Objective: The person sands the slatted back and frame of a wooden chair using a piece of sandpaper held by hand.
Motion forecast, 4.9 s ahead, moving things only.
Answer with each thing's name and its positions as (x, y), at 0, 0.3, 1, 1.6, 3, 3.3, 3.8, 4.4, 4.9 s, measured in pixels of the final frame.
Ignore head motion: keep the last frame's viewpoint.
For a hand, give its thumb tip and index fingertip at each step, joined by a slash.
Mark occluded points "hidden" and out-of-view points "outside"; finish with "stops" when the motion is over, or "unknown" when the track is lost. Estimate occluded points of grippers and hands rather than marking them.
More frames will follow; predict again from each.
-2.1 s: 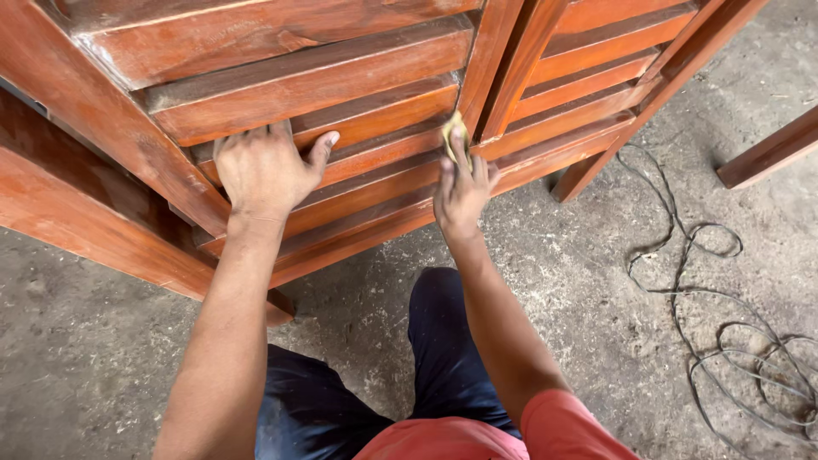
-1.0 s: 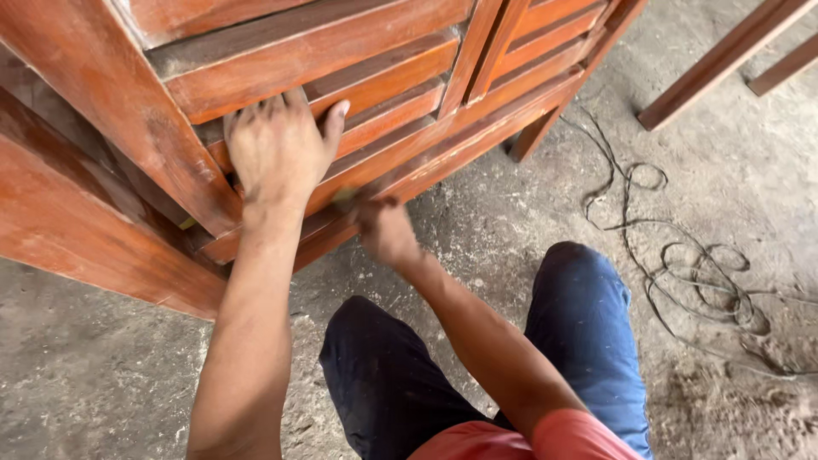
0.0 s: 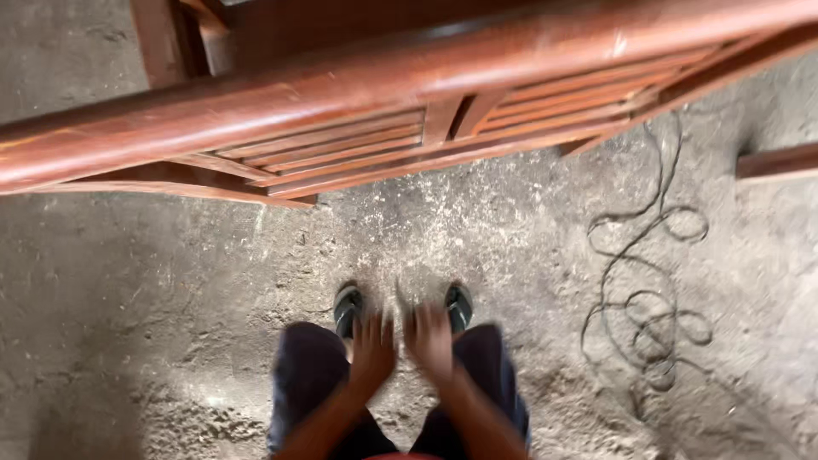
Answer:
yellow and gray sandpaper piece: (404, 302) (412, 375) (343, 252) (370, 164) (413, 232) (379, 209) (379, 213) (380, 208) (369, 213)
left hand: (406, 325)/(389, 300) (400, 416)/(390, 398) (339, 264)/(345, 264) (378, 183)/(382, 162) (308, 210)/(292, 194) (308, 205)/(284, 182) (310, 197)/(272, 177) stops
right hand: (412, 319)/(412, 303) (417, 377)/(423, 361) (373, 253)/(376, 251) (474, 129)/(495, 107) (413, 244)/(408, 244) (366, 221)/(380, 205) (362, 219)/(387, 209) (374, 220)/(390, 207) (367, 228)/(385, 212)

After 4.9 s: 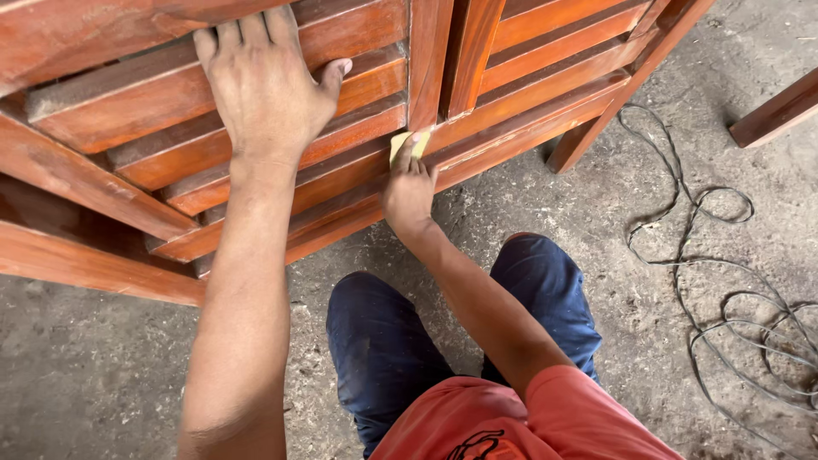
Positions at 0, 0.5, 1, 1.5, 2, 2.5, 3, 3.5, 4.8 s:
yellow and gray sandpaper piece: (408, 147) (418, 149) (432, 151) (433, 148) (439, 141) (373, 168) (404, 162) (452, 143) (447, 114)
left hand: (334, 70)/(272, 28) (339, 71)/(272, 16) (338, 67)/(275, 20) (342, 69)/(280, 24) (342, 67)/(275, 8) (343, 71)/(274, 14) (339, 71)/(271, 19) (334, 73)/(265, 19) (339, 72)/(271, 25)
right hand: (407, 173)/(432, 135) (416, 171)/(439, 134) (423, 165)/(443, 130) (419, 171)/(439, 131) (433, 175)/(441, 137) (400, 181)/(401, 149) (428, 177)/(434, 146) (454, 164)/(445, 140) (451, 150)/(441, 111)

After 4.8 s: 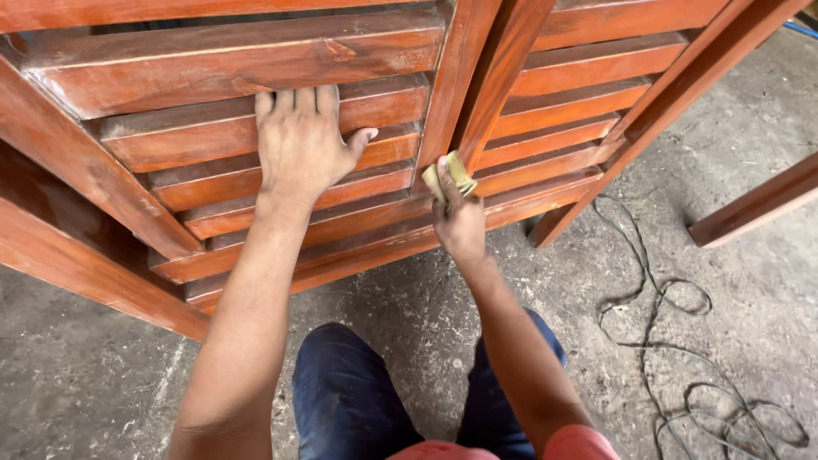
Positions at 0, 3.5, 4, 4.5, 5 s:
yellow and gray sandpaper piece: (449, 178) (400, 183) (404, 189) (400, 187) (405, 206)
left hand: (369, 136)/(322, 96) (404, 179)/(398, 175) (408, 187)/(404, 183) (406, 178)/(402, 175) (413, 201)/(410, 196)

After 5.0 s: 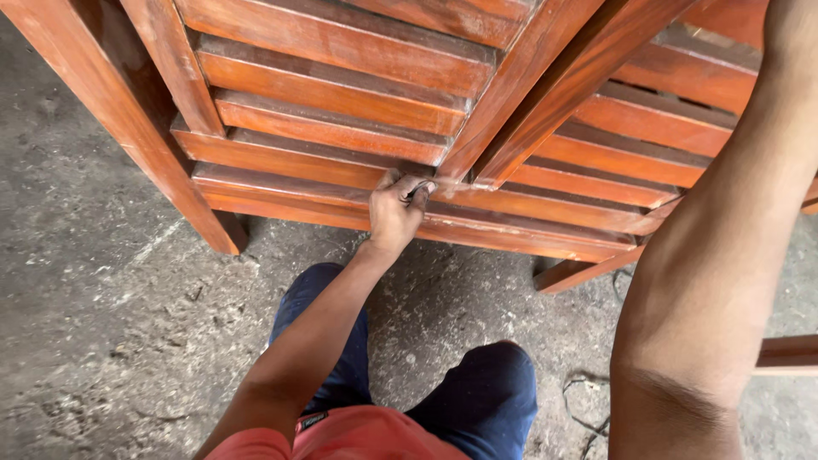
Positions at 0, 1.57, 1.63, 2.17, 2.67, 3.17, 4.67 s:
yellow and gray sandpaper piece: (412, 190) (418, 280) (416, 279) (437, 256) (422, 193) (423, 197) (507, 221)
left hand: (422, 189)/(421, 183) (406, 274)/(413, 263) (403, 272)/(412, 261) (379, 127)/(373, 72) (394, 92)/(352, 53) (392, 94)/(347, 37) (399, 108)/(346, 46)
right hand: (685, 53)/outside (420, 298)/(423, 258) (415, 294)/(419, 255) (428, 263)/(430, 254) (413, 201)/(421, 192) (417, 208)/(421, 198) (484, 228)/(479, 223)

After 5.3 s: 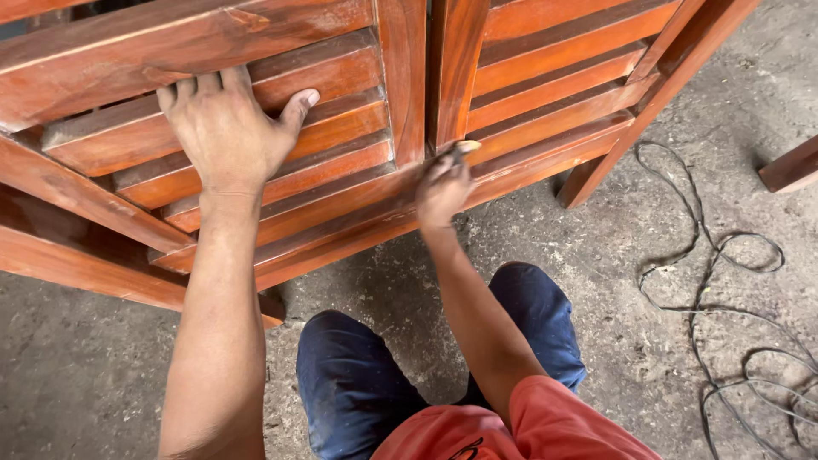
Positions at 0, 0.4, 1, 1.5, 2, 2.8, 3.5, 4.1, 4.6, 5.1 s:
yellow and gray sandpaper piece: (458, 155) (429, 175) (414, 171) (423, 166) (419, 116) (563, 104) (555, 120) (503, 136) (515, 170) (407, 253)
left hand: (306, 102)/(229, 85) (303, 108)/(227, 88) (297, 104)/(221, 82) (291, 107)/(222, 94) (288, 110)/(227, 103) (289, 109)/(224, 118) (248, 97)/(220, 101) (249, 98)/(217, 108) (250, 101)/(221, 100) (253, 81)/(200, 58)
right hand: (436, 166)/(436, 162) (432, 180)/(438, 164) (424, 181)/(424, 174) (430, 180)/(432, 166) (441, 126)/(430, 89) (554, 121)/(560, 112) (543, 133)/(548, 136) (505, 142)/(507, 131) (501, 186)/(498, 163) (407, 253)/(397, 249)

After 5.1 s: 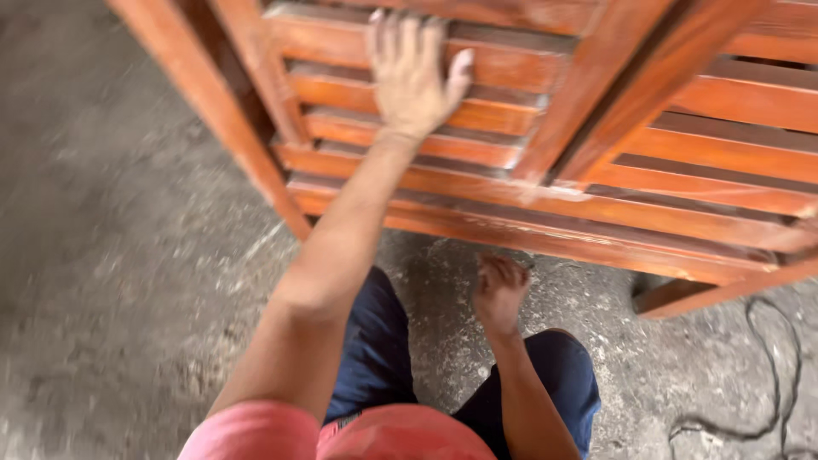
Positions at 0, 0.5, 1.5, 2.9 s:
yellow and gray sandpaper piece: (487, 266) (493, 272) (244, 150) (294, 173)
left hand: (465, 54)/(437, 17) (379, 234)/(361, 189) (276, 169)/(239, 147) (319, 188)/(303, 155)
right hand: (487, 267)/(480, 257) (495, 279)/(506, 284) (403, 152)/(398, 122) (406, 186)/(398, 144)

